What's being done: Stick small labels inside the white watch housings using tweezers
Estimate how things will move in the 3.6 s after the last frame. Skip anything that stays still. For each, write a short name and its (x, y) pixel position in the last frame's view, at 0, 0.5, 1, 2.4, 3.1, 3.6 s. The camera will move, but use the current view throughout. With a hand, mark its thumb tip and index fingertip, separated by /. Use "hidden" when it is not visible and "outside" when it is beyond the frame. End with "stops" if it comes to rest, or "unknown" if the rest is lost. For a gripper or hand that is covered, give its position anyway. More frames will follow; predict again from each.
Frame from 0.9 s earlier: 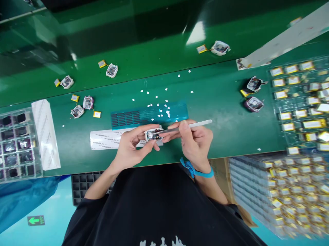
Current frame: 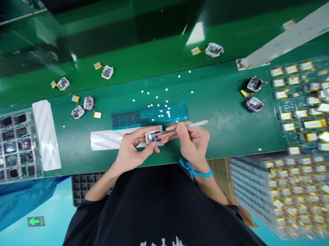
metal tweezers: (181, 128) (191, 128) (166, 125) (150, 127) (150, 128) (151, 126)
white watch housing with attached battery: (152, 137) (149, 137) (142, 131) (123, 105) (126, 106) (127, 105)
left hand: (157, 143)/(160, 129) (146, 136)/(152, 128) (142, 129)/(146, 128) (125, 107)/(116, 111) (128, 106)/(122, 111) (131, 106)/(125, 110)
right hand: (177, 123)/(164, 129) (177, 125)/(166, 125) (158, 123)/(151, 122) (146, 127)/(136, 126) (145, 129)/(134, 128) (148, 126)/(135, 125)

